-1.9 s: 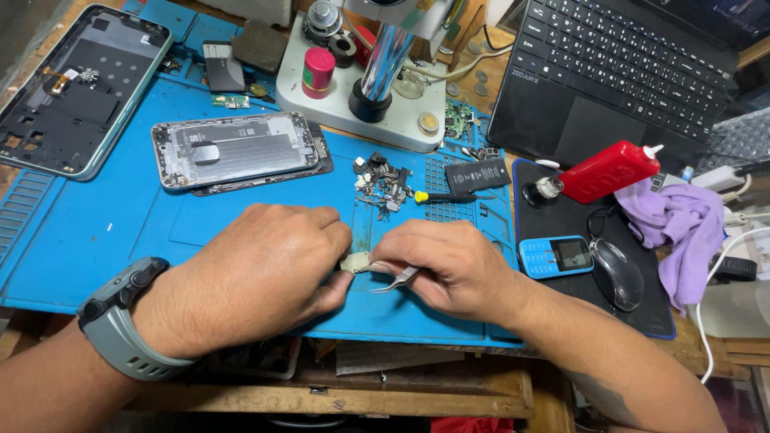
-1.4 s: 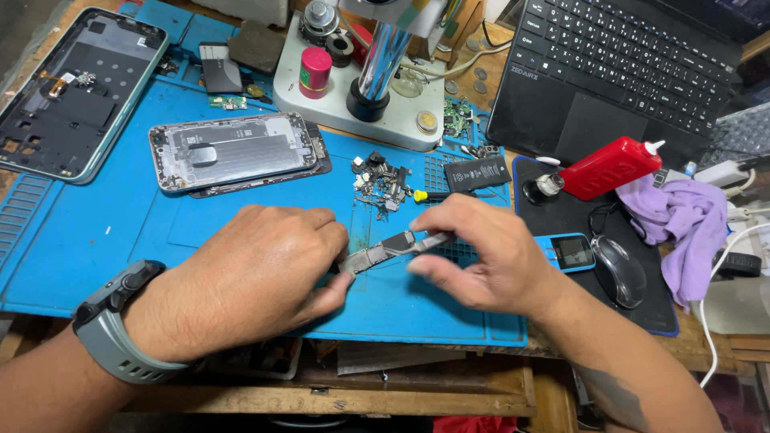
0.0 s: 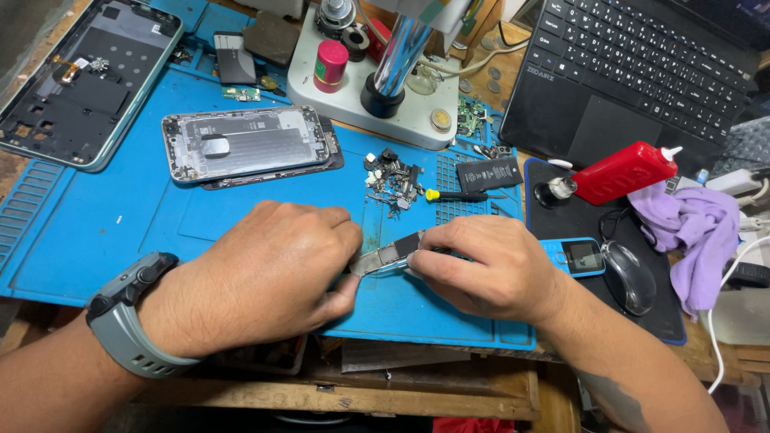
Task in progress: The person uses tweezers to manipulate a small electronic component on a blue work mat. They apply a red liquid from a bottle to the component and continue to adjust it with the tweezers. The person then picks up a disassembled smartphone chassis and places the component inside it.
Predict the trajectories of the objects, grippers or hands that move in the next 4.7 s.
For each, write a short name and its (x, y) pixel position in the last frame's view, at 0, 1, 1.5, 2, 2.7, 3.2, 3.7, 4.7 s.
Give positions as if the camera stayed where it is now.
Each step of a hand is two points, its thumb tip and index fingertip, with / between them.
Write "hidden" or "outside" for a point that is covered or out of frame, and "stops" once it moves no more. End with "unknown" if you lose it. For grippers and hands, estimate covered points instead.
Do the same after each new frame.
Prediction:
left hand: (353, 281)/(336, 259) (351, 276)/(340, 256) (350, 278)/(337, 256) (351, 277)/(338, 256) (355, 273)/(340, 260) (362, 274)/(352, 263) (372, 290)/(352, 266) (376, 276)/(356, 268)
right hand: (423, 269)/(416, 258) (418, 267)/(416, 255) (417, 272)/(412, 258) (409, 272)/(407, 256) (408, 266)/(407, 253) (408, 267)/(403, 251) (411, 270)/(405, 255) (411, 267)/(403, 249)

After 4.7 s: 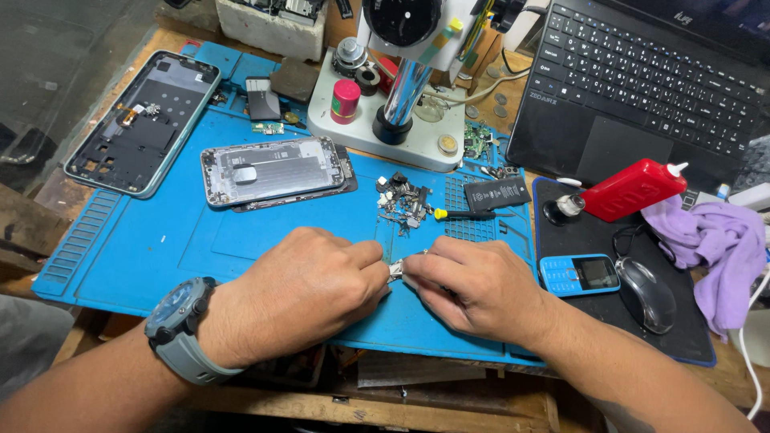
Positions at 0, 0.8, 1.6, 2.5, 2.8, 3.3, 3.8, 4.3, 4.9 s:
curved metal tweezers: hidden (412, 269) (406, 278) (406, 280) (406, 279) (408, 270) (416, 265) (449, 249) (483, 282)
left hand: (381, 294)/(363, 287) (360, 306)/(346, 274) (361, 301)/(345, 281) (363, 294)/(347, 283) (362, 294)/(344, 285) (363, 294)/(348, 283) (384, 291)/(353, 279) (366, 276)/(353, 269) (374, 271)/(367, 265)
right hand: (415, 287)/(407, 269) (421, 275)/(424, 261) (416, 289)/(417, 275) (426, 290)/(418, 278) (430, 289)/(418, 280) (414, 285)/(419, 269) (424, 278)/(429, 263) (435, 260)/(439, 231) (431, 296)/(441, 235)

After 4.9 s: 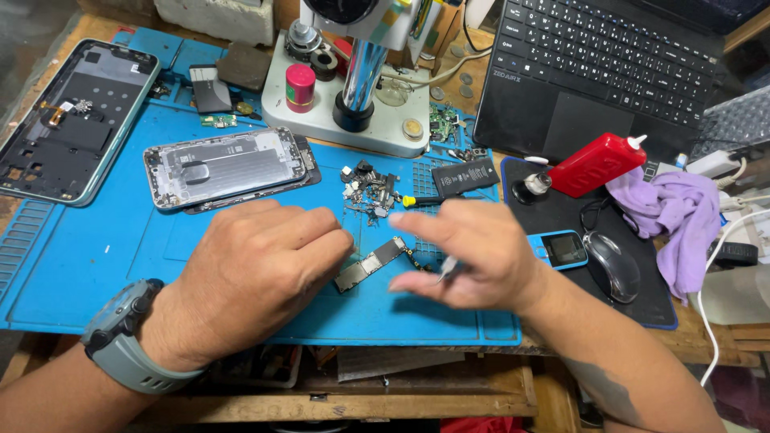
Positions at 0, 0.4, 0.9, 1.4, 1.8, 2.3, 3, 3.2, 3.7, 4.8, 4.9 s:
narrow phone logic board: (369, 263) (369, 264) (376, 262) (385, 267) (395, 256) (381, 232) (382, 231) (382, 229) (385, 226) (408, 236) (412, 243)
curved metal tweezers: (449, 267) (429, 287) (440, 213) (444, 222) (441, 260) (438, 258) (446, 254) (447, 252) (451, 253) (459, 263) (457, 269)
left hand: (335, 265)/(325, 258) (348, 269)/(334, 264) (354, 283)/(323, 265) (353, 285)/(333, 262) (349, 276)/(341, 257) (345, 249)/(360, 224) (354, 255)/(348, 228) (355, 253)/(349, 223) (358, 255)/(351, 225) (385, 295)/(383, 229) (389, 294)/(388, 240)
right hand: (397, 286)/(402, 222) (381, 274)/(378, 254) (409, 202)/(409, 178) (406, 226)/(412, 182) (401, 294)/(398, 232) (395, 246)/(395, 211) (401, 249)/(404, 212) (401, 246)/(403, 208) (406, 242)/(412, 209) (404, 246)/(422, 214) (400, 253)/(414, 216)

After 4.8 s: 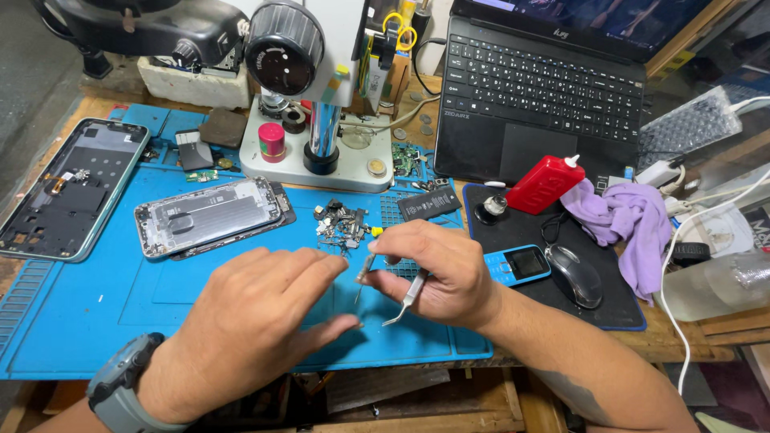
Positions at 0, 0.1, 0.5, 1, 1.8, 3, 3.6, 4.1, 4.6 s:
narrow phone logic board: (366, 268) (371, 275) (386, 266) (374, 280) (334, 287) (326, 294) (323, 292) stops
curved metal tweezers: (414, 290) (413, 296) (421, 294) (423, 294) (402, 299) (371, 282) (370, 277) stops
left hand: (348, 325)/(339, 264) (352, 324)/(345, 274) (344, 313)/(347, 286) (337, 303)/(332, 292) (306, 301)/(295, 285) (290, 311)/(279, 306) (280, 308)/(278, 299) (280, 309)/(274, 304) (278, 303)/(295, 270)
right hand: (364, 279)/(375, 248) (362, 285)/(370, 250) (364, 288)/(374, 254) (369, 299)/(376, 275) (365, 298)/(369, 280) (384, 284)/(361, 264) (389, 286)/(362, 276) (390, 288)/(361, 276) (386, 281)/(359, 271)

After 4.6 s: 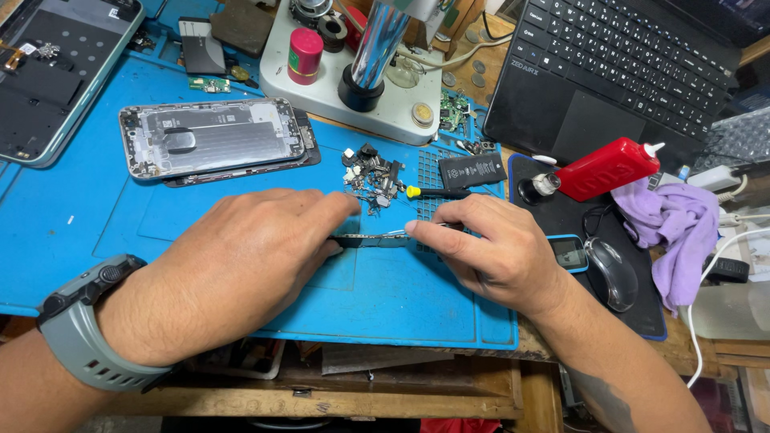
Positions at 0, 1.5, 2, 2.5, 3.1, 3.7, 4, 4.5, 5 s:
narrow phone logic board: (371, 241) (368, 249) (370, 247) (372, 245) (374, 242) (370, 258) stops
curved metal tweezers: (419, 230) (431, 233) (418, 238) (424, 244) (410, 243) (401, 252) (401, 252) (399, 253) (402, 244)
left hand: (319, 251)/(344, 217) (329, 269)/(316, 249) (335, 259)/(326, 238) (336, 251)/(343, 193) (337, 267)/(326, 252) (323, 259)/(334, 255) stops
right hand: (434, 242)/(413, 228) (428, 244)/(434, 223) (419, 246)/(420, 227) (414, 262)/(413, 222) (416, 250)/(415, 229) (410, 262)/(406, 240) (407, 261)/(405, 241) (407, 263)/(405, 242) (410, 251)/(407, 233)

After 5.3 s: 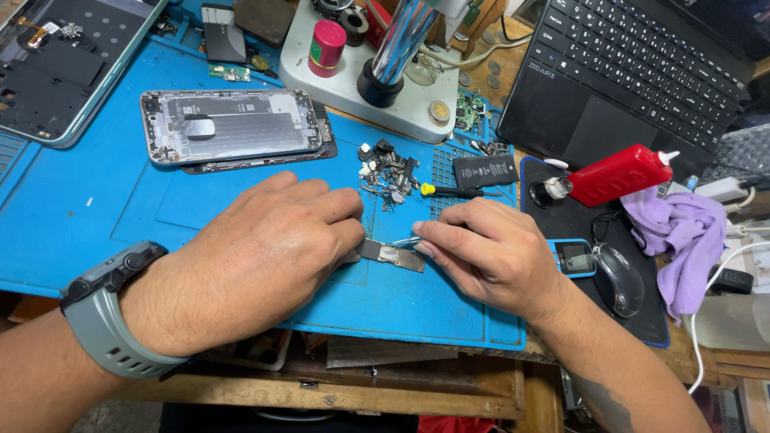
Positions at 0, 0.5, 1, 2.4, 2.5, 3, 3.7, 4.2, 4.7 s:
curved metal tweezers: (415, 239) (413, 242) (417, 248) (419, 249) (430, 251) (424, 253) (439, 255) (444, 269) (451, 282)
left hand: (338, 252)/(346, 250) (340, 254)/(347, 250) (342, 253)/(348, 251) (341, 258)/(345, 253) (348, 259)/(346, 245) (351, 264)/(351, 241) (353, 263)/(370, 200) (350, 271)/(344, 235) (339, 272)/(344, 250)
right hand: (424, 247)/(419, 229) (421, 253)/(422, 233) (431, 253)/(424, 234) (429, 254)/(425, 238) (437, 251)/(440, 235) (425, 258)/(433, 240) (416, 273)/(422, 229) (414, 263)/(428, 247) (415, 266)/(431, 251)

